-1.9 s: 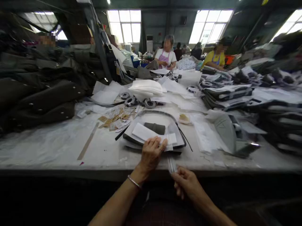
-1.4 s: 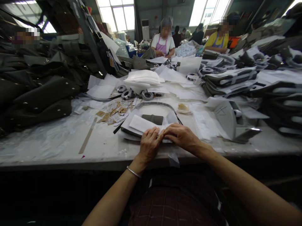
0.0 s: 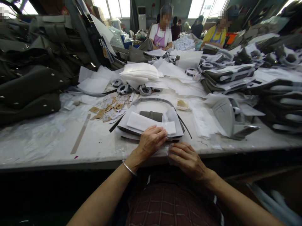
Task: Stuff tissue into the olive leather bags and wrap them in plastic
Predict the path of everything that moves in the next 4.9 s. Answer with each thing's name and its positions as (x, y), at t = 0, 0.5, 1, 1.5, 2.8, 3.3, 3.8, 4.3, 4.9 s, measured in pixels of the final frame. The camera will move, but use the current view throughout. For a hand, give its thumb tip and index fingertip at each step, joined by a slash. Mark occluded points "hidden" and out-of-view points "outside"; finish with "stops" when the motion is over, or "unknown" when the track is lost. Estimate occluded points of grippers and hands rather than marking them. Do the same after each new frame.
translucent white wrapping strip: (170, 146) (167, 149) (164, 127) (167, 131) (169, 126) stops
piece of clear tape: hidden hidden hidden hidden hidden (254, 135) (198, 134) (161, 128) (163, 124)
left hand: (167, 138)/(168, 135) (168, 137)/(168, 135) (168, 137)/(162, 121) (163, 131)/(165, 131) (165, 139)/(170, 132) (163, 139)/(170, 132) (165, 141)/(169, 133) stops
right hand: (176, 158)/(168, 156) (172, 156)/(167, 158) (166, 128)/(164, 131) (163, 127)/(166, 129) (244, 116)/(243, 121) (257, 129)/(258, 132) (197, 131)/(200, 136) (165, 130)/(164, 130) (161, 114)/(159, 112)

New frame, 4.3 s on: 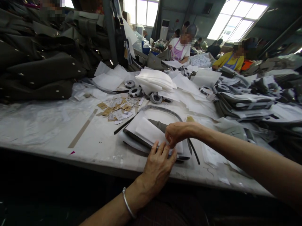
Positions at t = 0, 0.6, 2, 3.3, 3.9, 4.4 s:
olive leather bag with white foam wrapping: (155, 134) (155, 134) (157, 136) (160, 137) (161, 139) (161, 139)
left hand: (172, 160)/(177, 149) (171, 159)/(176, 150) (148, 131)/(149, 124) (148, 131)/(146, 132) (147, 125)/(141, 127) (145, 125)/(145, 123)
right hand: (172, 146)/(171, 146) (171, 128)/(169, 125) (161, 149)/(155, 144) (143, 158)/(143, 138) (144, 154)/(142, 141) (143, 153)/(142, 141)

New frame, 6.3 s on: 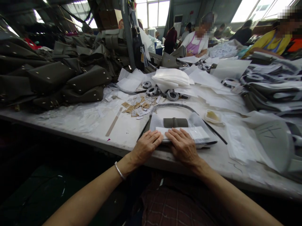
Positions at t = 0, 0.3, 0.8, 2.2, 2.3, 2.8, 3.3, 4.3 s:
olive leather bag with white foam wrapping: (178, 130) (178, 129) (178, 129) (175, 127) (175, 127) (176, 127) (176, 129) (172, 127)
translucent white wrapping strip: hidden hidden hidden (234, 144) (235, 139) (240, 153) (228, 184) (161, 130)
right hand: (170, 141)/(166, 133) (168, 140)/(162, 134) (161, 146)/(162, 134) (212, 118)/(213, 114) (227, 117)/(226, 117) (240, 143)/(240, 145) (223, 177)/(222, 183) (161, 109)/(162, 111)

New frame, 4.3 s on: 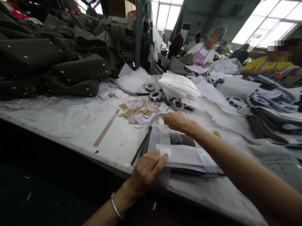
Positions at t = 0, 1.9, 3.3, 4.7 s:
olive leather bag with white foam wrapping: (182, 151) (185, 129) (185, 151) (185, 149)
translucent white wrapping strip: (209, 161) (199, 132) (208, 155) (208, 155)
translucent white wrapping strip: (164, 148) (147, 151) (162, 171) (163, 177)
left hand: (158, 165)/(167, 157) (143, 146)/(146, 135) (158, 166)/(168, 156) (165, 157)/(168, 156)
right hand: (166, 122)/(166, 123) (157, 146)/(156, 143) (168, 166)/(169, 163) (169, 201)/(167, 208)

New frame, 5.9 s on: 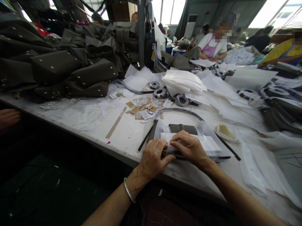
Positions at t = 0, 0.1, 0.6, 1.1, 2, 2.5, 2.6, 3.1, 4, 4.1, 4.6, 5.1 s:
translucent white wrapping strip: (166, 147) (169, 148) (168, 170) (169, 171) (170, 146) (169, 144) (169, 144) (168, 143) (167, 141) (167, 140) (168, 140) (171, 139)
left hand: (172, 154)/(169, 148) (169, 156)/(170, 150) (167, 153)/(172, 151) (166, 150)/(172, 148) (166, 147)/(169, 149) (168, 145)/(166, 150) (165, 143)/(166, 149) (163, 141)/(165, 146) (173, 160)/(175, 149) (173, 159)/(175, 149) (171, 157)/(178, 148) (173, 157)/(177, 147)
right hand: (171, 140)/(172, 144) (173, 145)/(173, 147) (173, 186)/(172, 190) (173, 194)/(172, 199) (170, 139)/(170, 142) (171, 137)/(172, 141) (171, 137)/(171, 140) (170, 138)/(170, 141) (171, 139)/(169, 138) (173, 137)/(170, 133) outside outside

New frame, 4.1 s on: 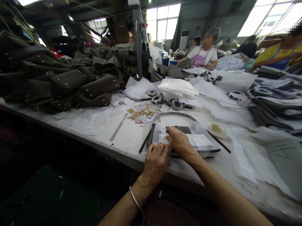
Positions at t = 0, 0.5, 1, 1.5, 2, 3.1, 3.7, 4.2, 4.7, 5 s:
olive leather bag with white foam wrapping: (182, 138) (178, 136) (181, 137) (180, 137) (178, 138) (174, 139) (177, 136) (178, 137) stops
piece of clear tape: hidden hidden outside outside (260, 177) (162, 143) (162, 135) (163, 137) hidden hidden
left hand: (168, 155)/(170, 146) (166, 153)/(172, 145) (168, 153)/(171, 144) (169, 152)/(170, 143) (167, 152)/(170, 145) (163, 153)/(169, 145) (161, 154)/(168, 146) (160, 153)/(168, 145) (160, 153)/(169, 145) (162, 154)/(167, 141)
right hand: (168, 136)/(166, 133) outside outside outside (247, 167)/(250, 176) (165, 145)/(166, 144) (158, 129)/(159, 127) (168, 135)/(165, 133) (165, 137)/(163, 129) (177, 129)/(177, 122)

